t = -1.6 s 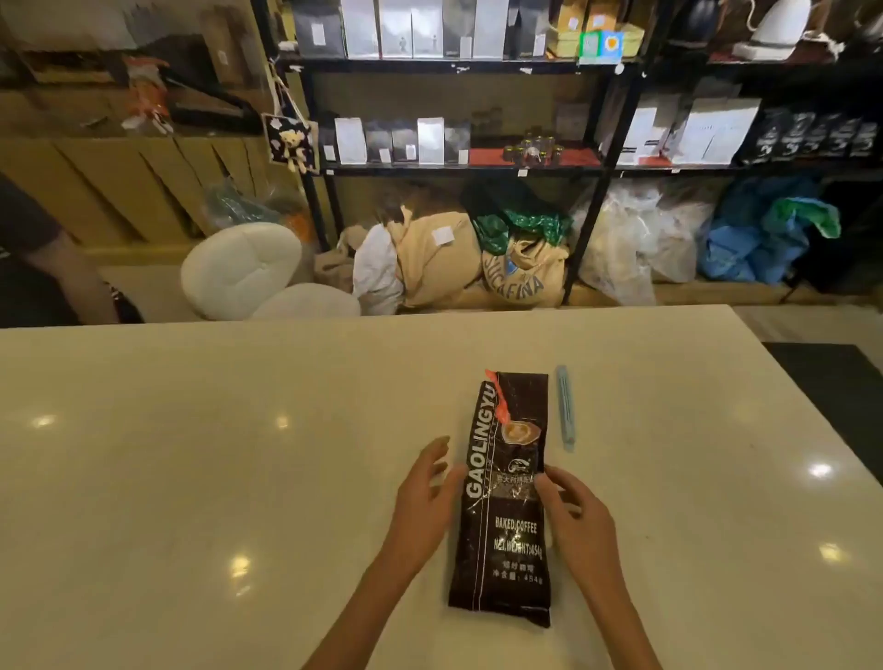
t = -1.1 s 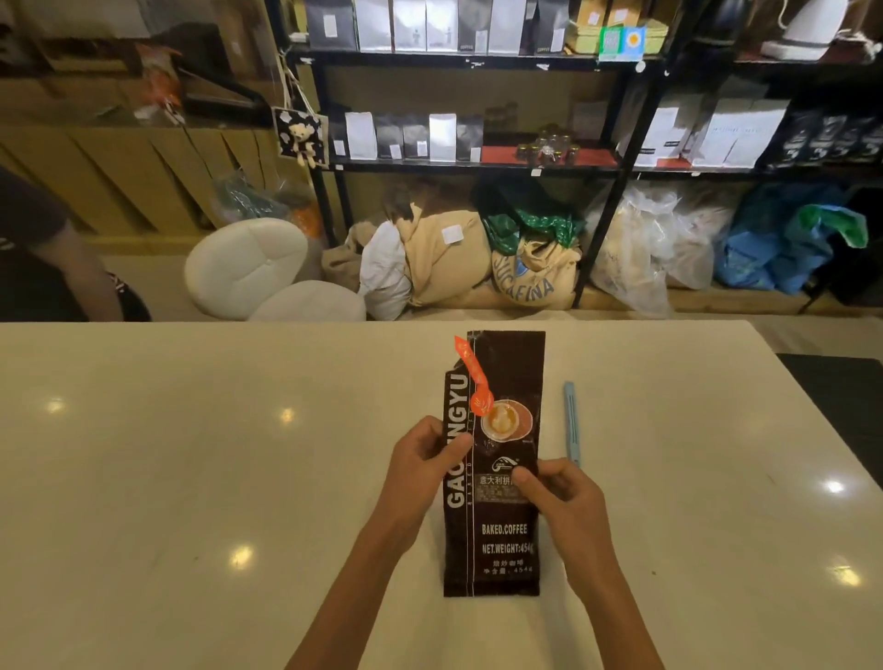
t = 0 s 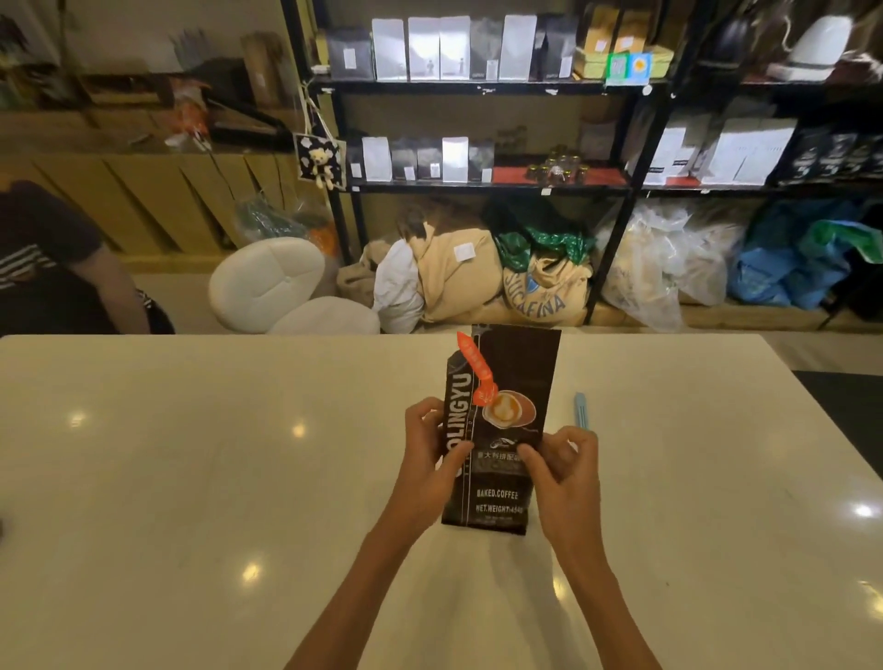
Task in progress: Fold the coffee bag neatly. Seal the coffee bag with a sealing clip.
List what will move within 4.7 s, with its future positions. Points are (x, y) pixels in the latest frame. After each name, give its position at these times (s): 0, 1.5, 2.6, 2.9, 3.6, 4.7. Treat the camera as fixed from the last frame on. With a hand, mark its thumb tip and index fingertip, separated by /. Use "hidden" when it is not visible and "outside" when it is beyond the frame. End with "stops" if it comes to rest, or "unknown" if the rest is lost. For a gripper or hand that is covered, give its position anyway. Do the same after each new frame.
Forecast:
dark brown coffee bag: (497, 435) (477, 463) (495, 425) (479, 453) (453, 511) (469, 469)
light blue sealing clip: (581, 414) (581, 414) (581, 414) (578, 418) (573, 424) (480, 432)
left hand: (463, 441)/(450, 405) (436, 391)/(454, 396) (466, 382)/(459, 400) (443, 412)/(447, 424) (423, 445)/(420, 424) (451, 412)/(462, 433)
right hand: (525, 445)/(544, 434) (513, 399)/(507, 386) (537, 382)/(516, 382) (473, 382)/(474, 378) (561, 445)/(582, 442) (474, 438)/(469, 414)

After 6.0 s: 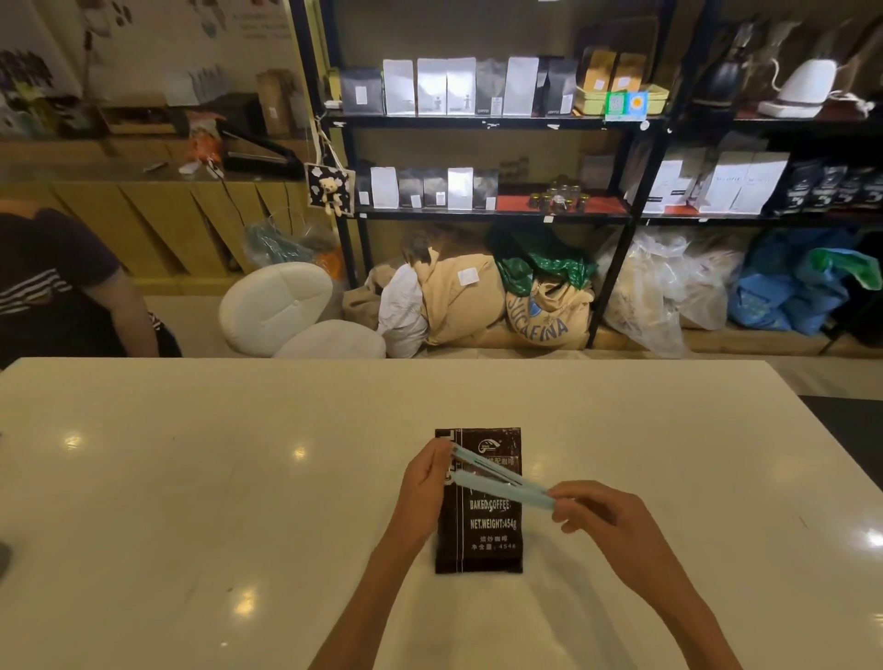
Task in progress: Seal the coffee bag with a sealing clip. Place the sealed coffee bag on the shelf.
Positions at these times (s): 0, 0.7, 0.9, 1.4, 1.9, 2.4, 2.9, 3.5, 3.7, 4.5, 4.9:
dark brown coffee bag: (480, 506) (481, 513) (482, 512) (482, 512) (478, 505) (480, 506) (479, 505) (478, 505) (478, 505) (546, 451) (630, 477)
light blue sealing clip: (502, 481) (486, 458) (481, 457) (478, 454) (471, 444) (470, 444) (467, 445) (467, 445) (466, 444) (542, 383) (638, 404)
left hand: (447, 445)/(467, 460) (467, 481)/(420, 425) (468, 482)/(411, 425) (469, 477)/(419, 426) (467, 471)/(439, 436) (462, 455)/(446, 437) (443, 443)/(444, 440) (438, 443)/(438, 447) (438, 441)/(438, 441) (527, 428)/(517, 422) (585, 445)/(591, 450)
right hand: (560, 508)/(548, 503) (539, 466)/(532, 460) (532, 461)/(536, 453) (526, 456)/(540, 445) (496, 448)/(511, 433) (486, 446)/(500, 429) (484, 443)/(498, 428) (482, 443)/(496, 430) (481, 442)/(495, 429) (601, 407)/(568, 429) (667, 467)/(643, 460)

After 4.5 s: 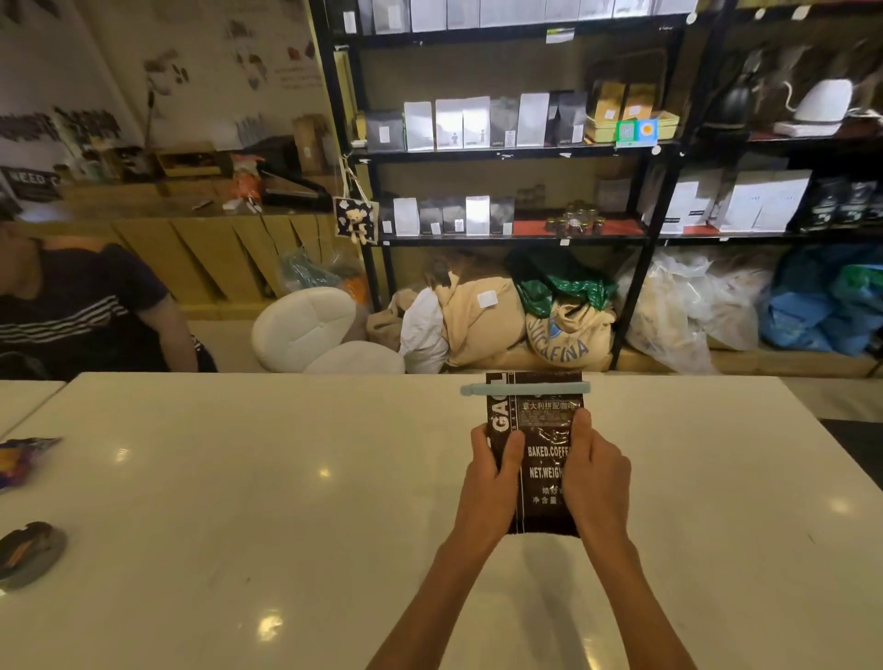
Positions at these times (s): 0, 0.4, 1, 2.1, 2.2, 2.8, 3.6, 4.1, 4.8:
dark brown coffee bag: (535, 453) (610, 477) (697, 501) outside outside outside (768, 208) (619, 181) (543, 185)
light blue sealing clip: (527, 388) (603, 404) (690, 422) outside outside outside (759, 176) (612, 155) (540, 169)
left hand: (516, 431)/(509, 426) (569, 446)/(576, 452) (630, 463)/(670, 488) outside outside outside (757, 206)/(754, 207) (608, 180)/(612, 177) (538, 180)/(538, 183)
right hand: (585, 411)/(559, 434) (642, 465)/(627, 463) (791, 495)/(723, 521) outside outside outside (779, 203)/(768, 208) (629, 178)/(622, 185) (548, 187)/(547, 181)

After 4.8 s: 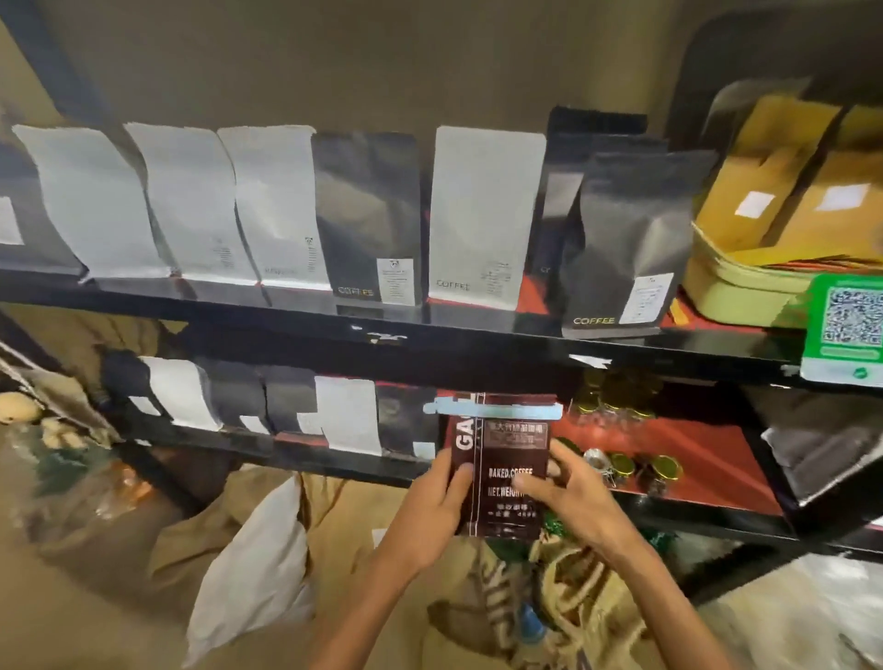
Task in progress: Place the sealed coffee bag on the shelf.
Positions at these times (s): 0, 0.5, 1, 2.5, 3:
dark brown coffee bag: (498, 467) (486, 437) (480, 432) (458, 436) (451, 436)
light blue sealing clip: (494, 409) (486, 406) (481, 402) (457, 412) (464, 416)
left hand: (477, 465)/(484, 448) (429, 399)/(436, 391) (427, 398)/(428, 400) (426, 400)/(425, 402) (432, 406)/(438, 377)
right hand: (514, 484)/(516, 450) (490, 449)/(493, 428) (487, 445)/(487, 424) (450, 429)/(464, 394) (432, 441)/(449, 396)

